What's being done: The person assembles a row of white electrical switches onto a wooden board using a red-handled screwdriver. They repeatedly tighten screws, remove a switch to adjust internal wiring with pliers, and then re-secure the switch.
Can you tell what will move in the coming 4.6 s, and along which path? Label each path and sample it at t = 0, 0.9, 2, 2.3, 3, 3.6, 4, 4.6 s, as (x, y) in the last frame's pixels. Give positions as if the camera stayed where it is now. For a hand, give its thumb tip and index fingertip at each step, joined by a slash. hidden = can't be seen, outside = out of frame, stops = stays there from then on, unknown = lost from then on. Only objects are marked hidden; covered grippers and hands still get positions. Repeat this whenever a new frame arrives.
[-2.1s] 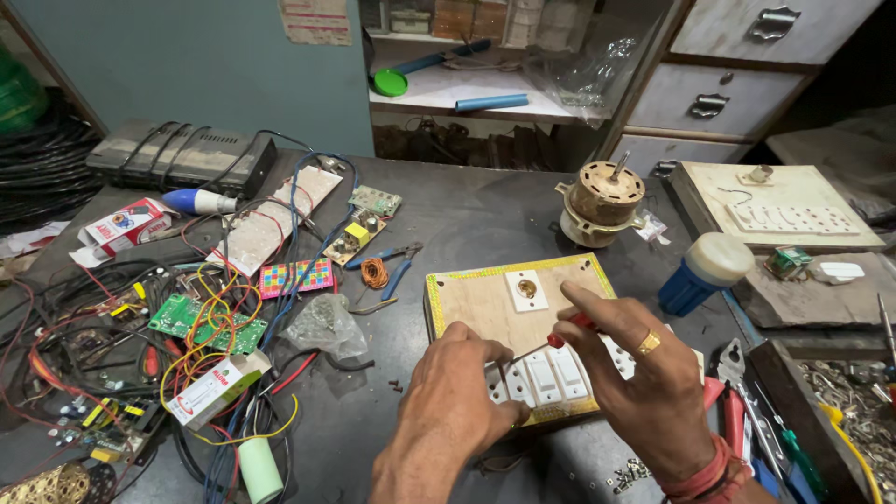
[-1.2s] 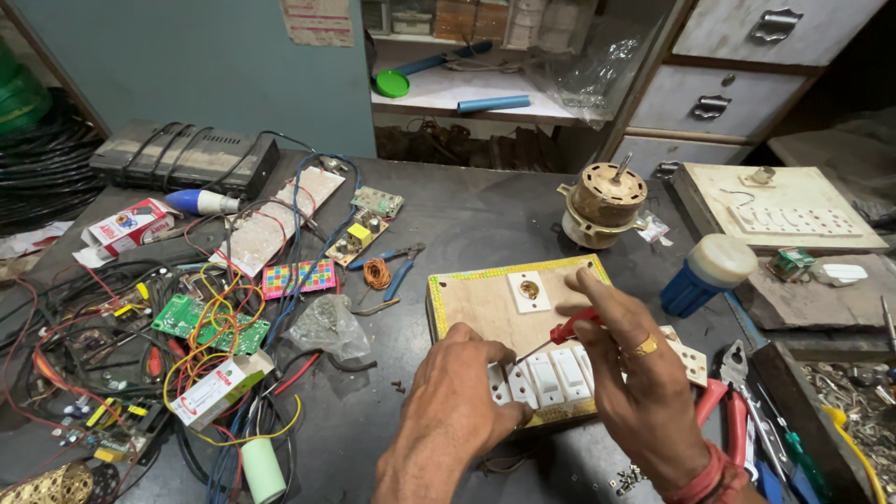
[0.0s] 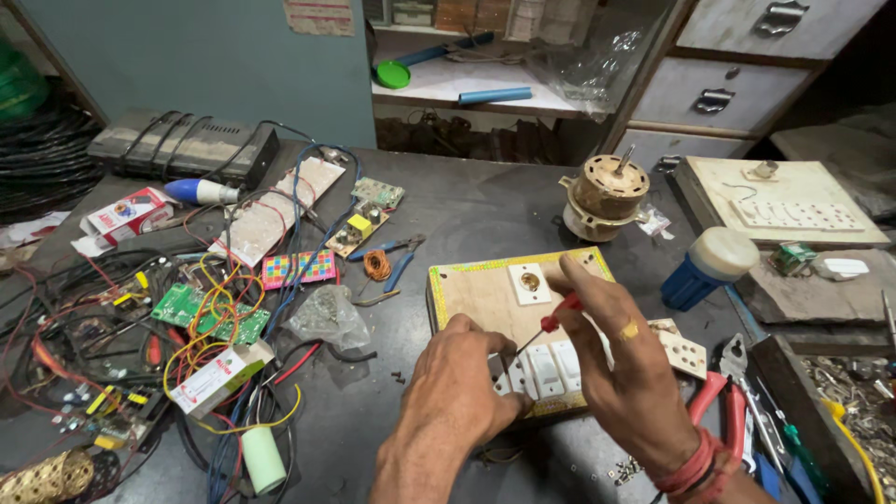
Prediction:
right hand: (562, 329)/(569, 269) (562, 322)/(559, 264) (568, 313)/(574, 260) (574, 316)/(578, 260) (568, 324)/(565, 266) (578, 323)/(573, 264) (555, 319)/(559, 265) (563, 309)/(569, 258)

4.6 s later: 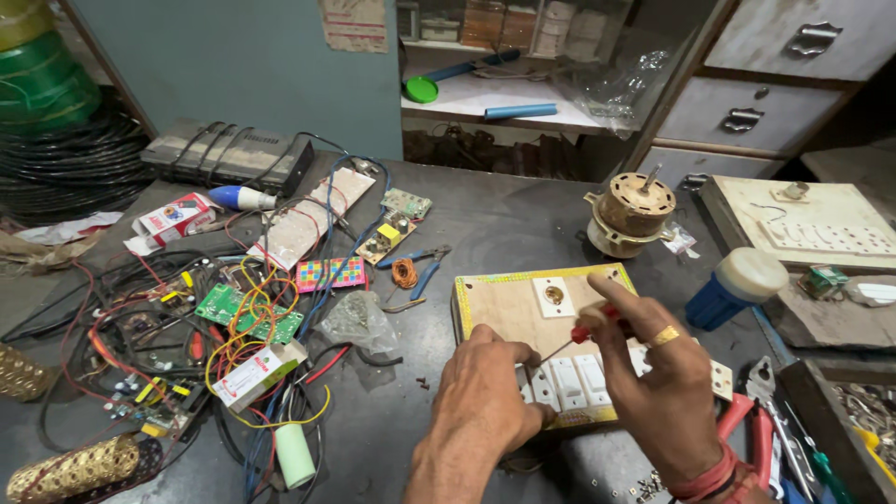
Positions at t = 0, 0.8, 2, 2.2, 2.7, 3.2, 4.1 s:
red-handled screwdriver: (581, 333) (671, 330) (660, 453) (653, 420) hidden hidden (602, 441)
left hand: (542, 417)/(528, 361) (541, 419)/(528, 361) (533, 424)/(521, 364) (536, 425)/(521, 364) (525, 415)/(520, 367) (524, 415)/(522, 364) (533, 421)/(522, 364)
right hand: (586, 323)/(594, 273) (634, 336)/(618, 314) (607, 484)/(607, 477) (602, 432)/(595, 417) (567, 426)/(551, 384) (566, 433)/(540, 378) (572, 442)/(545, 405)

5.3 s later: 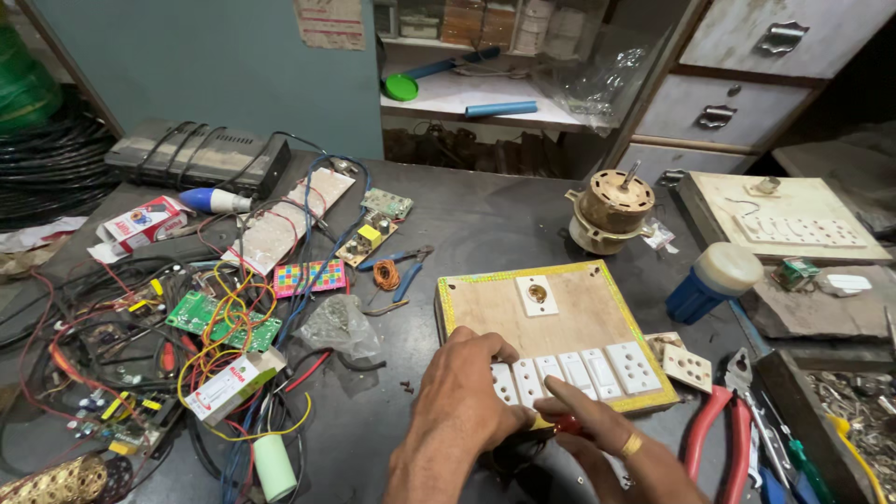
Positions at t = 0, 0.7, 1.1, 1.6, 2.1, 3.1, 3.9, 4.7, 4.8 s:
red-handled screwdriver: (566, 424) (595, 374) (591, 375) (578, 370) (577, 369) (590, 373) (576, 372) (594, 385) (594, 395)
left hand: (525, 423)/(507, 364) (525, 424)/(508, 362) (527, 425)/(509, 362) (530, 419)/(524, 390) (530, 420)/(526, 394) (531, 418)/(526, 397) (529, 419)/(530, 399) stops
right hand: (564, 450)/(553, 385) (588, 390)/(600, 334) (582, 392)/(592, 339) (596, 375)/(589, 319) (587, 374)/(590, 321) (594, 371)/(607, 320) (586, 380)/(591, 323) (594, 392)/(613, 340) (599, 398)/(617, 347)

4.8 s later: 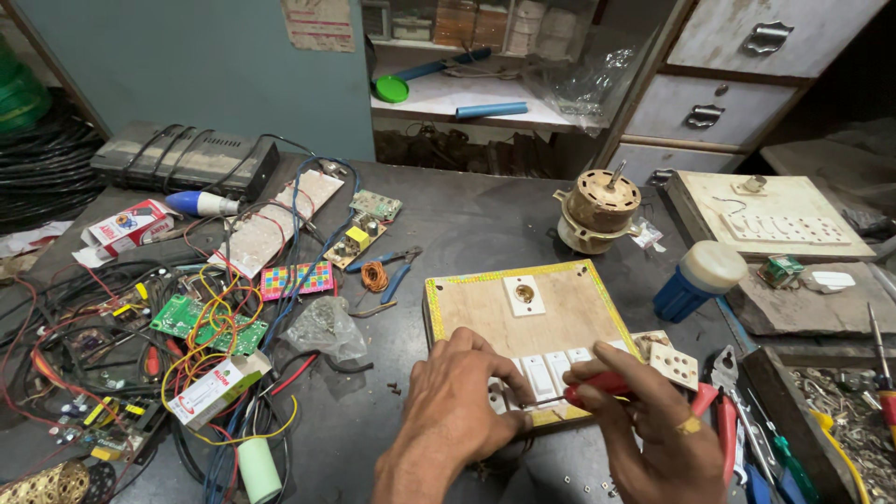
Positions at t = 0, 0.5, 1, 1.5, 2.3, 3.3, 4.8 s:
right hand: (585, 396)/(601, 345) (575, 395)/(586, 343) (572, 394)/(586, 339) (581, 396)/(591, 346) (583, 389)/(588, 342) (576, 379)/(593, 331) (603, 428)/(572, 356)

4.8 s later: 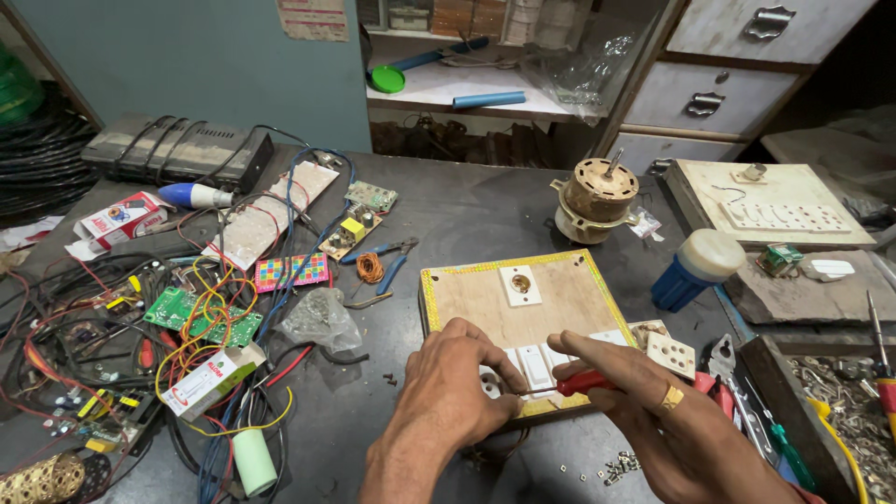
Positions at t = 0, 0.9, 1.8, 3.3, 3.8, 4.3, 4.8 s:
right hand: (598, 417)/(568, 345) (590, 384)/(600, 323) (583, 391)/(585, 339) (577, 374)/(587, 327) (578, 370)/(584, 312) (576, 375)/(584, 318) (585, 376)/(597, 311)

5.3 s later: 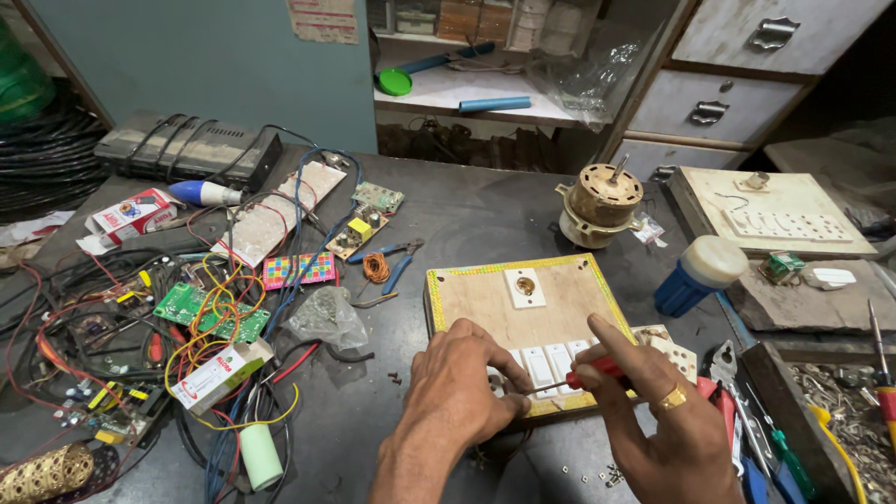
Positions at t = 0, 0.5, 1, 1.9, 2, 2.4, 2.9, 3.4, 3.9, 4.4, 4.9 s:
left hand: (523, 411)/(519, 388) (519, 412)/(520, 383) (523, 414)/(518, 384) (515, 418)/(514, 380) (515, 417)/(515, 379) (513, 421)/(519, 389) (513, 414)/(521, 387) (516, 417)/(513, 373) (517, 414)/(497, 340) (516, 413)/(500, 346) (517, 412)/(502, 346)
right hand: (585, 382)/(594, 318) (584, 378)/(592, 325) (592, 375)/(597, 321) (594, 372)/(594, 318) (595, 365)/(598, 317) (586, 368)/(589, 311) (581, 369)/(590, 312) (588, 360)/(598, 306) (583, 376)/(591, 312) (569, 366)/(578, 306) (579, 366)/(590, 308)

